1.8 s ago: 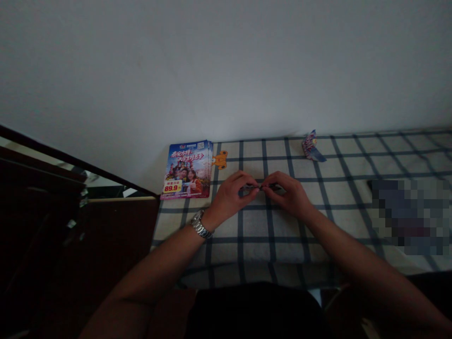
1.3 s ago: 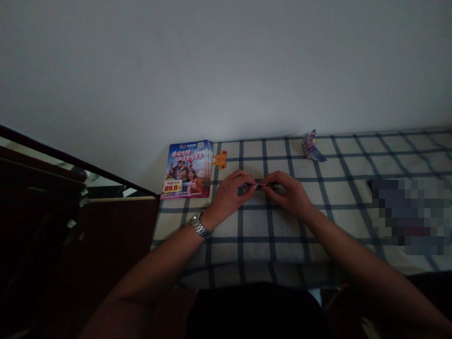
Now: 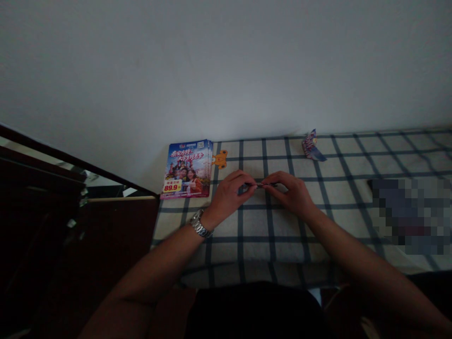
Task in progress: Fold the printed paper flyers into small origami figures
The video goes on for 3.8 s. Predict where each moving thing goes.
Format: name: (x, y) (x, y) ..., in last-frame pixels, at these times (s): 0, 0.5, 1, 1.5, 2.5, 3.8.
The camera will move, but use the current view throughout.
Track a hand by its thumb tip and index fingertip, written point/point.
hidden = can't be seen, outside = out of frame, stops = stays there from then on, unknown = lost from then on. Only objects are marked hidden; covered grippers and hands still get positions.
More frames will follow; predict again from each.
right hand: (264, 188)/(264, 186) (265, 187)/(266, 188) (263, 190)/(263, 188) (265, 188)/(263, 189) (264, 190)/(263, 189) (269, 182)/(270, 174)

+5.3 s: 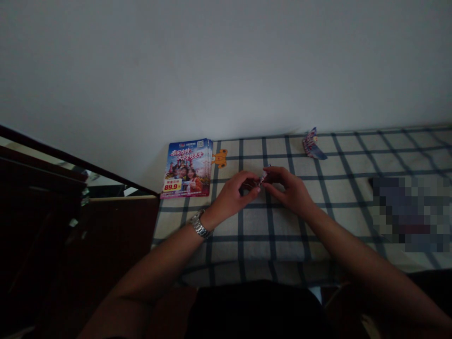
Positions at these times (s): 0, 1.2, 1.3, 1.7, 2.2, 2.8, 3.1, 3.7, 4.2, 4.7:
right hand: (265, 187)/(265, 172) (263, 188)/(264, 186) (263, 188)/(265, 186) stops

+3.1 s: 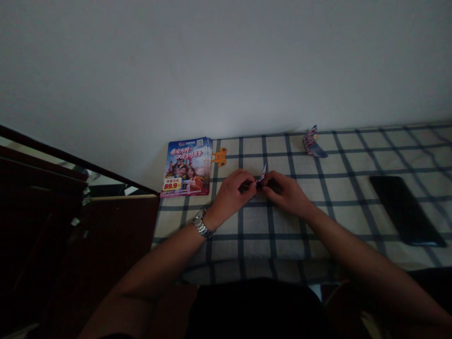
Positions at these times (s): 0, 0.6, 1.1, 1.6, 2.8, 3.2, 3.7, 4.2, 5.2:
folded printed paper flyer: (261, 179) (261, 178) (260, 176) (260, 176) (306, 183) (342, 192) (355, 196) (354, 198) (314, 184)
left hand: (255, 184)/(254, 187) (258, 186)/(257, 179) (255, 185)/(254, 178) (257, 184)/(255, 177) (302, 190)/(302, 180) (335, 200)/(337, 190) (347, 205)/(349, 194) (347, 206)/(349, 195) (306, 191)/(308, 180)
right hand: (264, 189)/(265, 188) (265, 188)/(266, 186) (266, 188)/(268, 187) (263, 187)/(267, 187) (313, 195)/(311, 192) (351, 210)/(352, 203) (372, 219)/(379, 214) (375, 223)/(382, 215) (326, 206)/(326, 198)

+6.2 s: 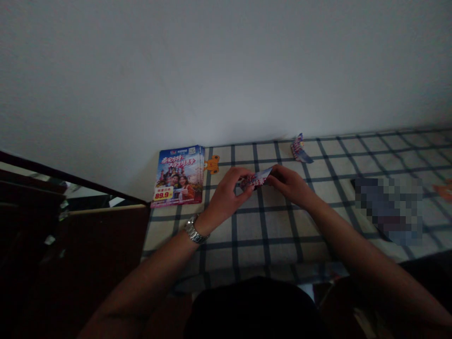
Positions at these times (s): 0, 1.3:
right hand: (266, 178)/(265, 179) (256, 187)/(252, 179)

